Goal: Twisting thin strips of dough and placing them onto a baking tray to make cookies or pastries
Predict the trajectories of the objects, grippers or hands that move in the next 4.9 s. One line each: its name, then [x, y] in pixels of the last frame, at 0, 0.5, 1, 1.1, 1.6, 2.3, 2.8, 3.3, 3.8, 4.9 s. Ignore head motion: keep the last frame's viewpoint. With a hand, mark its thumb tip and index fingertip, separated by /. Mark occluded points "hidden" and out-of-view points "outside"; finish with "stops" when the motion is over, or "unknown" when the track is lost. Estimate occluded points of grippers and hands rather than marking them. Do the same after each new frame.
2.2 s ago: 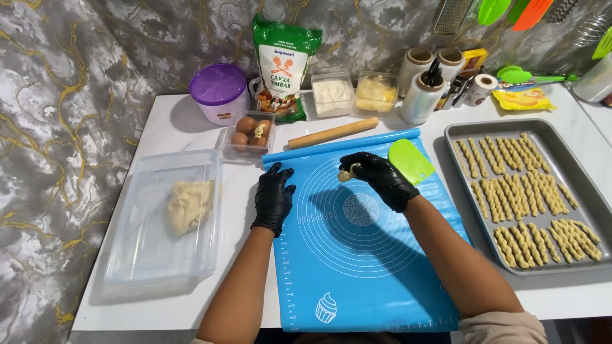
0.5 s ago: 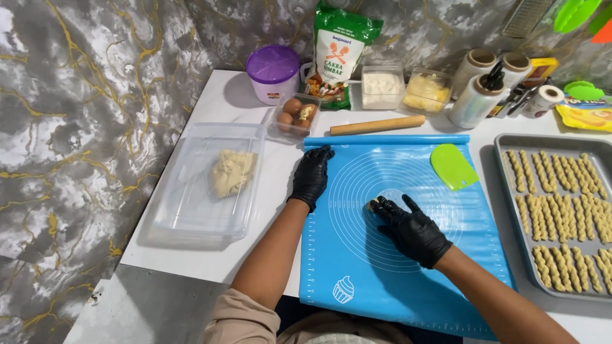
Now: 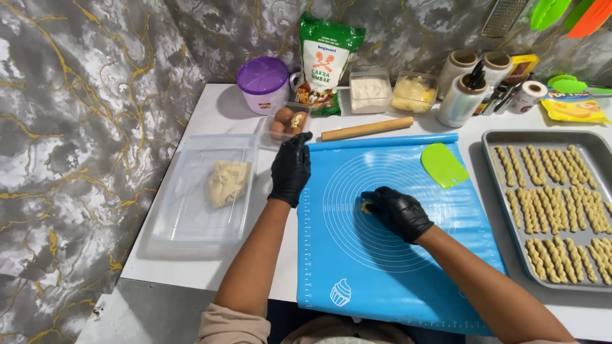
large dough lump: [229, 183] [229, 183] [229, 183] [229, 183] [229, 183] [229, 183] [229, 183] [223, 186] [234, 199] [246, 198]
clear plastic container lid: [206, 189] [206, 189] [206, 189] [206, 189] [206, 189] [203, 187] [199, 184] [201, 182] [195, 171] [192, 174]
left hand: [305, 149]/[311, 132] [298, 120]/[307, 117] [369, 207]/[373, 201] [367, 207]/[372, 202] [288, 228]/[284, 205] [214, 218]/[207, 209] [219, 219]/[211, 210] [224, 219]/[218, 210] [221, 213]/[215, 205] [241, 207]/[253, 187]
right hand: [367, 205]/[363, 194] [367, 198]/[362, 189] [382, 186]/[373, 183] [380, 187]/[372, 184] [383, 188]/[374, 182] [311, 228]/[301, 222] [236, 197]/[237, 172] [232, 189]/[235, 173] [232, 197]/[226, 172] [249, 212]/[262, 191]

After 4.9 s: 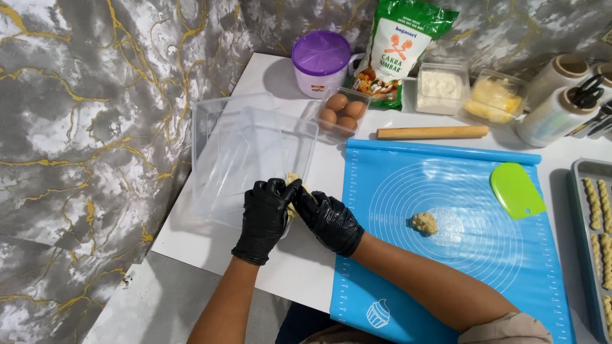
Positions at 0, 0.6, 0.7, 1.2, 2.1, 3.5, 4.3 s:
large dough lump: [292, 194] [293, 197] [292, 198] [293, 199] [292, 200] [278, 206] [282, 199]
medium dough piece: hidden hidden hidden hidden [417, 196] [433, 203] [433, 203]
clear plastic container lid: [237, 159] [237, 159] [237, 159] [237, 159] [237, 159] [252, 181] [260, 175]
left hand: [283, 201]/[299, 182] [286, 203]/[301, 181] [285, 202]/[300, 180] [298, 197]/[297, 181] [281, 195]/[295, 171] [273, 233]/[285, 226] [294, 244]/[299, 220]
right hand: [294, 210]/[310, 190] [306, 218]/[302, 197] [308, 220]/[304, 200] [307, 227]/[300, 210] [418, 218]/[412, 187] [293, 163]/[277, 164] [306, 179]/[304, 162]

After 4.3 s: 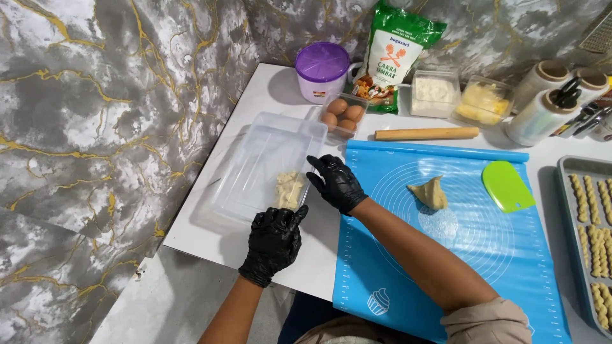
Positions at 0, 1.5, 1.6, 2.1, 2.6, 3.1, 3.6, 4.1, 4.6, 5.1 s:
medium dough piece: [429, 193] [424, 195] [428, 193] [445, 184] [438, 217] [441, 250] [443, 282] [432, 213] [424, 218] [454, 254]
left hand: [299, 235]/[304, 213] [343, 218]/[358, 190] [366, 209]/[382, 185] [399, 193]/[408, 173] [399, 186]/[407, 171] [398, 186]/[413, 165] stops
right hand: [310, 174]/[309, 159] [403, 189]/[402, 172] [410, 202]/[406, 182] [428, 178]/[433, 179] [447, 207]/[437, 189] [398, 222]/[398, 196] [453, 288]/[440, 266] [434, 205]/[429, 183] [407, 184]/[417, 161] [408, 263]/[407, 229]

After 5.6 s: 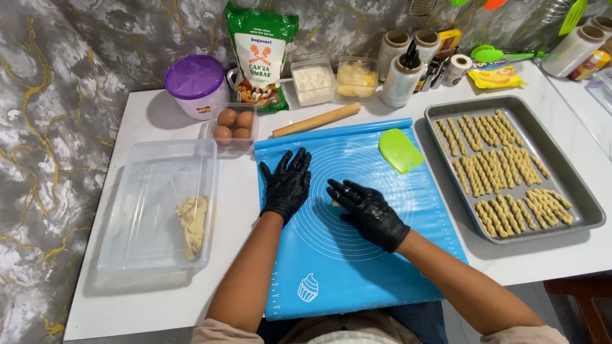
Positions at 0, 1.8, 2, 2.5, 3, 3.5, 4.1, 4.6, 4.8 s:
wooden rolling pin: [317, 120] [317, 120] [317, 120] [317, 120] [315, 120] [332, 115] [351, 196] [347, 198] [345, 194]
left hand: [307, 173]/[311, 153] [293, 147]/[288, 141] [293, 146]/[289, 141] [291, 139]/[286, 139] [296, 164]/[298, 149] [278, 160]/[281, 148] [337, 175]/[335, 155] [333, 179]/[334, 154] [331, 175]/[330, 151]
right hand: [339, 212]/[328, 193] [344, 150]/[326, 142] [334, 155]/[323, 138] [306, 202]/[303, 165] [322, 114]/[318, 106] [341, 125]/[343, 112] [356, 196]/[348, 184] [358, 182]/[354, 159] [356, 179]/[352, 155]

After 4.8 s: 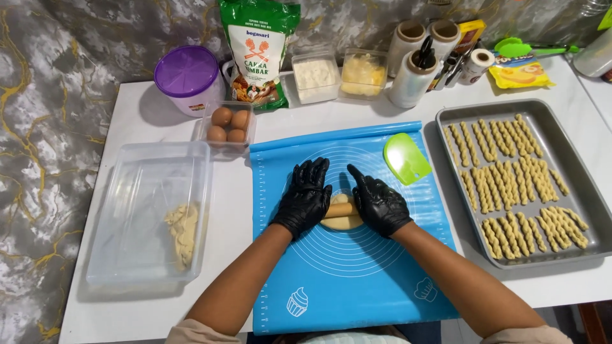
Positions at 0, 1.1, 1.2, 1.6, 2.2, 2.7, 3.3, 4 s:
wooden rolling pin: [341, 209] [333, 186] [333, 184] [334, 183] [336, 190] [342, 206] [343, 209] [337, 218]
left hand: [328, 187]/[327, 161] [310, 138]/[311, 120] [310, 135]/[310, 118] [311, 126]/[315, 111] [327, 173]/[326, 149] [330, 198]/[324, 172] [323, 182]/[316, 155] [322, 201]/[317, 171]
right hand: [354, 194]/[350, 167] [348, 147]/[351, 120] [347, 144]/[352, 120] [345, 136]/[343, 118] [343, 170]/[336, 145] [346, 194]/[343, 170] [347, 166]/[341, 140] [341, 186]/[338, 159]

